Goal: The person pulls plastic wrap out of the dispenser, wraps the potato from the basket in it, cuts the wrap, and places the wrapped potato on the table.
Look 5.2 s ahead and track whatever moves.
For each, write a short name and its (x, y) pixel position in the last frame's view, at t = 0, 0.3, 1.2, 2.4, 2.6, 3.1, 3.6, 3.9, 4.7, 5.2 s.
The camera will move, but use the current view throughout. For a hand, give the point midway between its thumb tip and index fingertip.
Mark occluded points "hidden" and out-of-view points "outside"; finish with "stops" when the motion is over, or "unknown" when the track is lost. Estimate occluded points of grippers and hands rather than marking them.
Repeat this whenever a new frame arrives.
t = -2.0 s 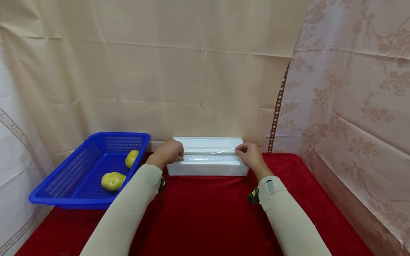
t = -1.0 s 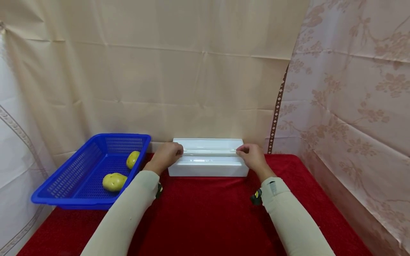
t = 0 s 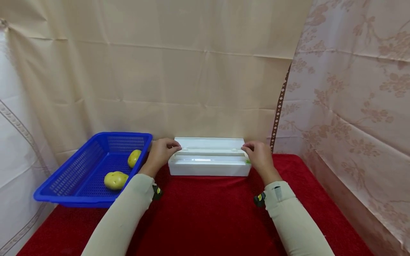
left hand: (181, 148) (180, 147) (176, 145) (174, 141) (173, 140) (173, 138) (172, 137) (171, 138) (166, 136) (166, 138)
right hand: (243, 147) (245, 148) (246, 146) (252, 143) (253, 141) (256, 140) (260, 139) (261, 139) (267, 139) (269, 140)

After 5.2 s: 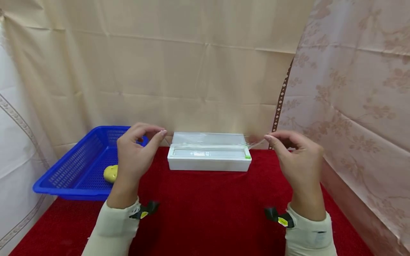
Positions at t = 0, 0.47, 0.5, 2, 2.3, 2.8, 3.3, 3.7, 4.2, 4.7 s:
clear plastic wrap sheet: (212, 142) (213, 146) (213, 146) (210, 197) stops
left hand: (165, 133) (166, 140) (166, 141) (166, 230) (167, 236) (169, 242) (174, 233) (172, 233) (172, 232) (175, 224)
right hand: (269, 136) (275, 146) (275, 147) (260, 243) (255, 246) (252, 248) (249, 231) (243, 199) (245, 193) (242, 192)

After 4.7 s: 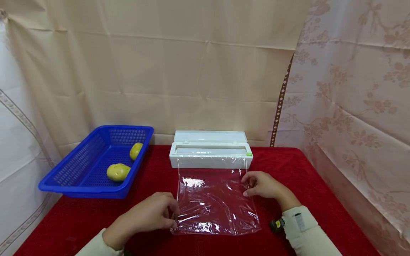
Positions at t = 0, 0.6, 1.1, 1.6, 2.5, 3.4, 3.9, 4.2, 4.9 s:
yellow potato: (119, 172) (119, 172) (119, 172) (119, 172) (119, 172) (120, 172) (122, 164) (123, 150) (131, 137)
left hand: (178, 220) (161, 180) (143, 160) (136, 158) (122, 158) (121, 170) (121, 162) (122, 148) (128, 138)

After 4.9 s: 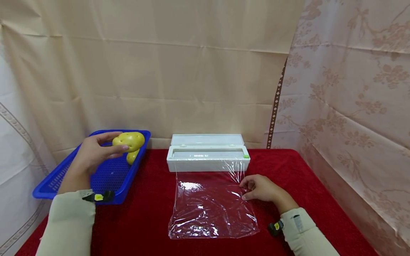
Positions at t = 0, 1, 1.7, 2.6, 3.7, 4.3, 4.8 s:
yellow potato: (128, 142) (178, 168) (199, 190) (212, 208) (211, 206) stops
left hand: (125, 142) (176, 167) (196, 190) (211, 208) (212, 205) (210, 203) (185, 229)
right hand: (241, 193) (241, 193) (241, 193) (241, 193) (242, 191) (242, 196) (245, 225)

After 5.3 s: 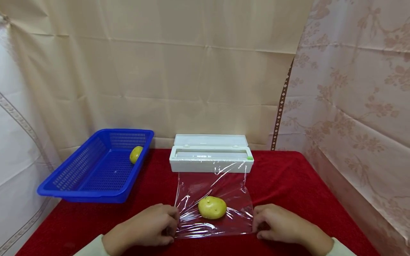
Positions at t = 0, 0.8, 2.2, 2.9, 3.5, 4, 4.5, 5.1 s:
clear plastic wrap sheet: (213, 198) (213, 197) (213, 190) stops
yellow potato: (212, 208) (212, 208) (213, 204) (212, 200) stops
left hand: (173, 240) (174, 234) (180, 198) (180, 192) (182, 197) (183, 198) (184, 199) (181, 202)
right hand: (256, 235) (256, 232) (254, 205) (247, 195) (243, 199) stops

